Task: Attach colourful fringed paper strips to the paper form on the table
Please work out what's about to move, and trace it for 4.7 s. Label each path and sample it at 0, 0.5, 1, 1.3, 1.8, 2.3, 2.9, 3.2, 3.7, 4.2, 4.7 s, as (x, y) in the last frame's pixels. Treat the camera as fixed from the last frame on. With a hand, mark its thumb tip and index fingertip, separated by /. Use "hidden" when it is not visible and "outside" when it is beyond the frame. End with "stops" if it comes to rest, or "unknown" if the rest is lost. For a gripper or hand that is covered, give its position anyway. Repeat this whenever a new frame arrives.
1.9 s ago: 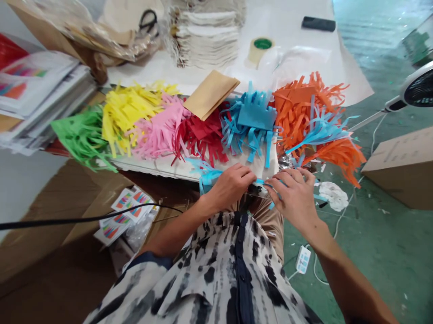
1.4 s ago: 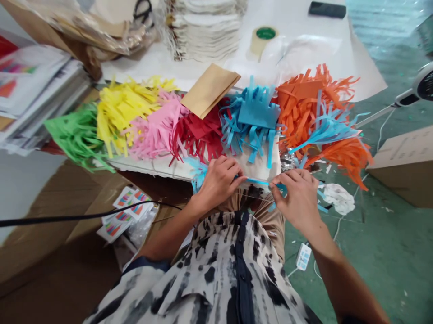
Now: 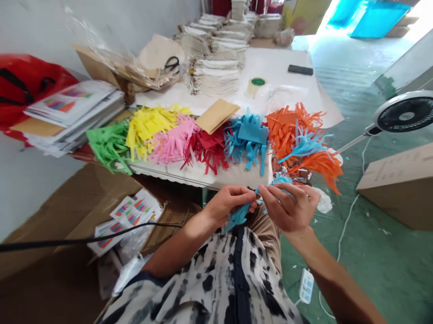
blue fringed paper strip: (252, 198) (249, 199) (237, 180) (233, 183) (227, 180) (235, 175) (239, 185) (241, 185) (243, 192) (306, 142) (302, 138)
left hand: (258, 193)/(255, 201) (265, 185)/(260, 185) (255, 162)/(250, 164) (248, 166)/(243, 160) (238, 151)/(237, 156) (248, 169)/(249, 170) (259, 185)/(255, 178) (262, 185)/(259, 182) (258, 185)/(256, 191) (258, 186)/(258, 189) (242, 143)/(244, 145)
right hand: (267, 195)/(256, 189) (265, 177)/(266, 183) (259, 129)/(259, 136) (255, 110)/(254, 109) (258, 105)/(259, 107) (256, 170)/(252, 169) (259, 188)/(259, 189) (267, 183)/(266, 185) (272, 183)/(269, 178) (341, 130)/(329, 132) (268, 146)/(267, 141)

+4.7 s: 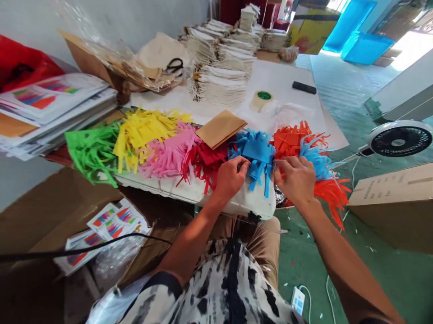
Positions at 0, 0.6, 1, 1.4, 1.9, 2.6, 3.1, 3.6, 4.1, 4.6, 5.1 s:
red fringed paper strip: hidden hidden hidden hidden hidden (216, 145) (213, 145) (220, 137) (250, 175) (277, 238) (258, 226)
folded brown paper: (221, 129) (221, 129) (221, 129) (221, 129) (221, 129) (221, 120) (214, 126) stops
stack of red fringed paper: (206, 160) (206, 160) (206, 160) (206, 160) (213, 166) (208, 165) (211, 167) (221, 163) stops
left hand: (248, 163)/(250, 165) (250, 145)/(247, 145) (243, 144)/(243, 146) (208, 167)/(209, 158) (211, 163)/(214, 162) (210, 135)/(212, 133) (210, 146)/(208, 138) (208, 146)/(210, 143) (230, 172)/(232, 161) (292, 255)/(277, 238) (250, 204)/(249, 185)
right hand: (275, 168)/(274, 162) (255, 157)/(252, 160) (255, 159)/(253, 161) (225, 163)/(222, 160) (304, 214)/(308, 202) (237, 154)/(232, 142) (221, 140)/(219, 141) (228, 106)/(223, 107) (288, 171)/(281, 164) (321, 258)/(310, 202) (279, 214)/(280, 214)

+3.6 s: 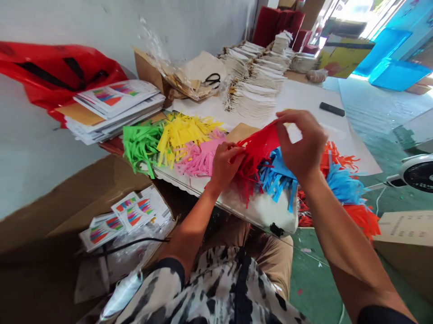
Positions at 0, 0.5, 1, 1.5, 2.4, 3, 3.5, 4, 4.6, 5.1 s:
red fringed paper strip: (260, 147) (313, 186) (331, 248) (292, 236) (278, 216) (280, 217) (280, 216) (288, 221) (278, 214) (286, 217)
left hand: (243, 153)/(245, 150) (300, 180)/(302, 171) (350, 265)/(328, 248) (287, 213)/(284, 195) (269, 226)/(272, 224) (268, 210)/(264, 211) (268, 208)/(264, 209) (282, 228)/(288, 227) (258, 219)/(269, 221) (279, 223)/(285, 223)
right hand: (281, 122)/(275, 123) (348, 187)/(346, 181) (386, 271)/(378, 218) (317, 229)/(313, 229) (293, 237)/(286, 234) (292, 223)/(296, 230) (293, 220)/(296, 229) (307, 227)/(310, 227) (291, 239)/(287, 228) (293, 233)/(288, 227)

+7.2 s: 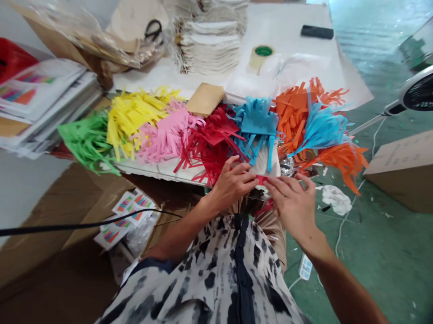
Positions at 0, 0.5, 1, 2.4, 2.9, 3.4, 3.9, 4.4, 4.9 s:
red fringed paper strip: (260, 180) (264, 182) (262, 180) (255, 177) (265, 179) (263, 179) (259, 177) (263, 178) (253, 191)
left hand: (254, 185)/(260, 183) (249, 187)/(254, 188) (257, 181)/(256, 181) (239, 171)/(228, 168) (261, 179)/(258, 178) (257, 177)/(252, 174) (249, 173)/(245, 172) (248, 178)/(259, 177) (247, 201)/(252, 197)
right hand: (273, 191)/(265, 181) (277, 191)/(272, 187) (270, 184)/(272, 183) (279, 187)/(271, 184) (271, 184)/(271, 182) (272, 180)/(273, 180) (273, 179)/(275, 181) (278, 183)/(269, 182) (256, 202)/(251, 197)

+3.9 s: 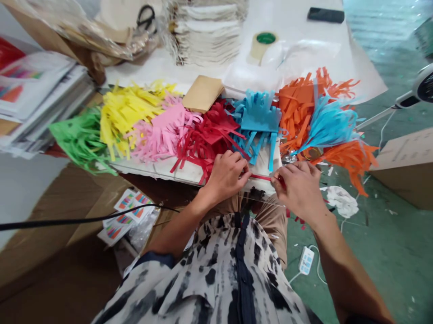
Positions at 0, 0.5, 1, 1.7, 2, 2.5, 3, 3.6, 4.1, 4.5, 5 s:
red fringed paper strip: (259, 177) (264, 178) (253, 192) (262, 220) (267, 215) (264, 209) (259, 214) (235, 198) (221, 187) (225, 184) (233, 192)
left hand: (249, 173)/(245, 172) (248, 178)/(260, 177) (246, 203)/(252, 198) (279, 216)/(274, 208) (295, 210)/(277, 201) (286, 196)/(271, 194) (281, 199)/(274, 190) (256, 167)/(250, 171) (237, 148)/(236, 153) (237, 158)/(236, 161) (256, 189)/(253, 189)
right hand: (274, 179)/(277, 181) (280, 184)/(270, 183) (256, 204)/(251, 198) (288, 202)/(281, 198) (283, 186)/(278, 186) (284, 182)/(277, 177) (281, 186)/(277, 190) (270, 79)/(267, 81) (262, 78)/(261, 80) (249, 143)/(252, 142) (264, 183)/(266, 179)

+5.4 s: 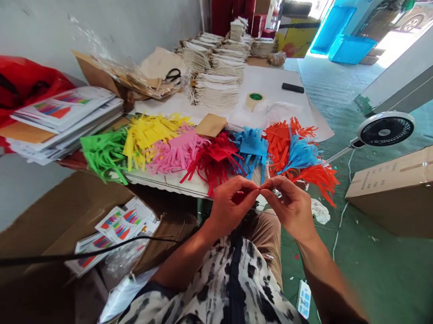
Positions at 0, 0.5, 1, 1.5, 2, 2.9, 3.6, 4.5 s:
red fringed paper strip: (244, 194) (249, 200) (252, 201) (253, 202) (257, 203) (295, 136) (284, 138) (284, 138)
left hand: (261, 191)/(259, 193) (268, 199)/(257, 193) (268, 199)/(263, 197) (267, 201)/(263, 199) (273, 203)/(272, 204) (247, 189)/(249, 189) (218, 163)/(217, 155) (214, 155)/(213, 150)
right hand: (261, 191)/(261, 192) (266, 197)/(266, 196) (272, 196)/(269, 197) (270, 201)/(268, 200) (274, 200)/(274, 205) (316, 127)/(309, 119) (228, 161)/(224, 161) (220, 157)/(218, 154)

